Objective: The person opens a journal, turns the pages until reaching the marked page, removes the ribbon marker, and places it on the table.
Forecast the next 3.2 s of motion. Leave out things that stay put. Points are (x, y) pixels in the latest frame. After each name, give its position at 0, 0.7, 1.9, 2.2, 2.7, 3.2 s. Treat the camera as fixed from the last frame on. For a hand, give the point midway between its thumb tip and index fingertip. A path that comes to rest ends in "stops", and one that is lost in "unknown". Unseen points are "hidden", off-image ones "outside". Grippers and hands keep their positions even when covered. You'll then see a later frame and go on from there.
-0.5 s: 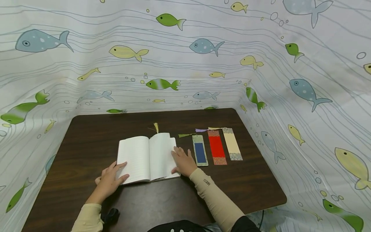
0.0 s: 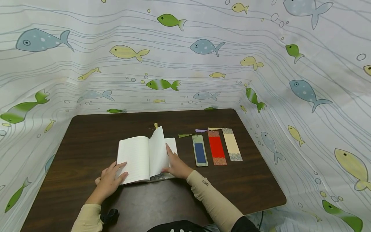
pale green bookmark with yellow tassel: (156, 156) (156, 156) (179, 153) (184, 153) stops
right hand: (159, 158) (138, 183) (176, 164) (181, 163) (182, 162) (179, 161)

